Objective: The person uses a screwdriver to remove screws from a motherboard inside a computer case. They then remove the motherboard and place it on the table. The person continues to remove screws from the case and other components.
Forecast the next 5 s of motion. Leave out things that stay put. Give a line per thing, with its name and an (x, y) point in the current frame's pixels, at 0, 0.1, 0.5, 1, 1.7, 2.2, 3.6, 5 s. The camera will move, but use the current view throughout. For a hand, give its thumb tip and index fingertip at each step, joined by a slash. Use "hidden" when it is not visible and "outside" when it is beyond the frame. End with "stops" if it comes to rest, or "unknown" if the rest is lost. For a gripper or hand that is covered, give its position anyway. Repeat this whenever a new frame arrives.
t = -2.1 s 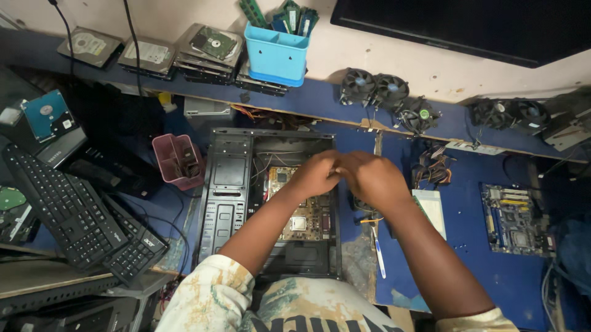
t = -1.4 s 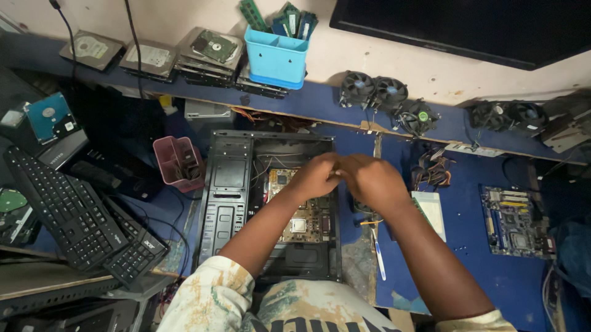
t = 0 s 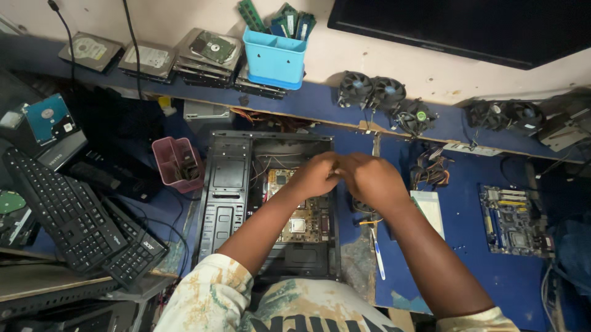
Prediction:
yellow screwdriver: (335, 172) (335, 171) (335, 171) (335, 171) (338, 165) (334, 164) (339, 179) (344, 160)
left hand: (338, 176)/(342, 164) (339, 176)/(342, 164) (338, 177)/(344, 164) (338, 177)/(344, 165) (338, 171)/(342, 155) (339, 169)/(340, 161) (347, 183)/(349, 180) (347, 166)/(349, 158)
right hand: (343, 173)/(344, 166) (343, 173)/(343, 166) (343, 174)/(342, 166) (344, 173)/(342, 167) (330, 165)/(352, 161) (332, 194)/(334, 175) outside (349, 165)/(346, 151)

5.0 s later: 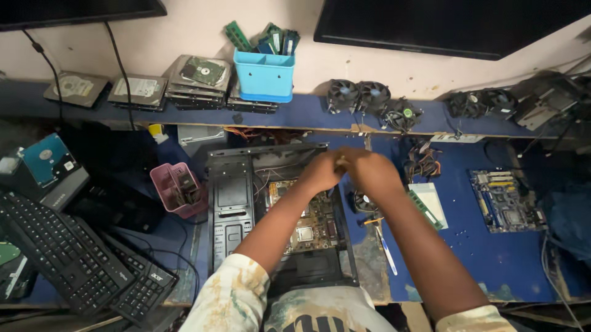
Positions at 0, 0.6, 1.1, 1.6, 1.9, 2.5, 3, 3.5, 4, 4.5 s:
yellow screwdriver: (341, 162) (331, 165) (327, 164) (331, 165) (330, 164) (331, 164) (330, 158) (329, 162) (332, 164) (332, 166)
left hand: (345, 168)/(345, 161) (335, 167)/(338, 155) (331, 164)/(334, 160) (335, 167)/(336, 161) (331, 170)/(332, 167) (339, 168)/(340, 159) (332, 161)/(334, 153) (336, 167)/(334, 158) stops
right hand: (347, 167)/(342, 154) (334, 166)/(335, 159) (325, 157)/(338, 158) (339, 158)/(347, 156) (326, 153)/(348, 160) (329, 158)/(353, 164) (328, 160)/(346, 158) (329, 153)/(345, 158) (328, 158)/(346, 158) (341, 168)/(333, 160)

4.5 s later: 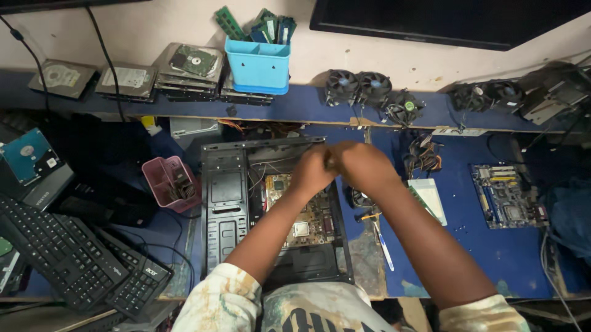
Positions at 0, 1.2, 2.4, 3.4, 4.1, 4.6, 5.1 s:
yellow screwdriver: (331, 162) (312, 160) (280, 167) (283, 172) (279, 158) (276, 160) (282, 164)
left hand: (337, 165)/(335, 151) (312, 170)/(315, 156) (278, 175)/(281, 164) (284, 180)/(285, 172) (278, 166)/(276, 154) (275, 161)/(271, 149) (288, 167)/(283, 146)
right hand: (340, 165)/(331, 157) (314, 167)/(315, 149) (279, 174)/(280, 155) (276, 180)/(277, 159) (268, 163)/(285, 150) (268, 165)/(282, 156) (279, 171)/(282, 157)

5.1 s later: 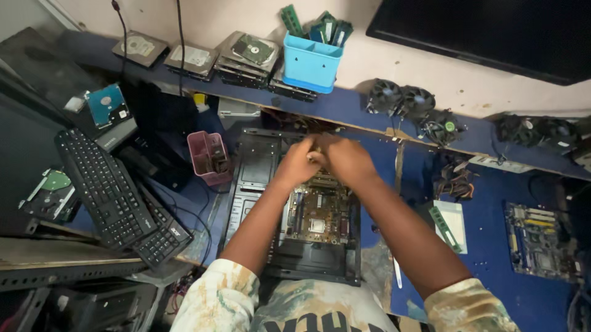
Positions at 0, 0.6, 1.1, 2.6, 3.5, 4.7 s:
yellow screwdriver: (316, 152) (307, 161) (306, 157) (307, 143) (305, 142) (233, 231)
left hand: (320, 157)/(320, 136) (302, 186)/(296, 166) (292, 217)/(283, 205) (309, 149)/(304, 145) (307, 153)/(307, 142) (213, 203)/(223, 198)
right hand: (312, 157)/(317, 145) (304, 152)/(317, 148) (298, 156)/(314, 154) (301, 149)/(316, 140) (292, 145)/(313, 136) (317, 203)/(315, 198)

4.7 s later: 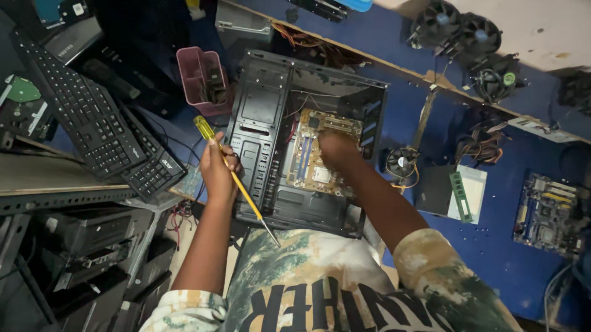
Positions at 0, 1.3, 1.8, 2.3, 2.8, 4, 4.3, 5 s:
yellow screwdriver: (232, 173) (238, 173) (267, 86) (306, 81) (304, 76) (311, 81) stops
left hand: (210, 140)/(222, 134) (225, 142)/(229, 132) (283, 85)/(289, 75) (318, 82)/(313, 72) (317, 80)/(310, 68) (325, 85)/(313, 71) stops
right hand: (328, 148)/(326, 142) (304, 181)/(296, 179) (304, 186)/(298, 182) (306, 191)/(300, 185) (306, 192)/(302, 187) (306, 191)/(297, 183) (307, 192)/(296, 180) (309, 193)/(302, 185)

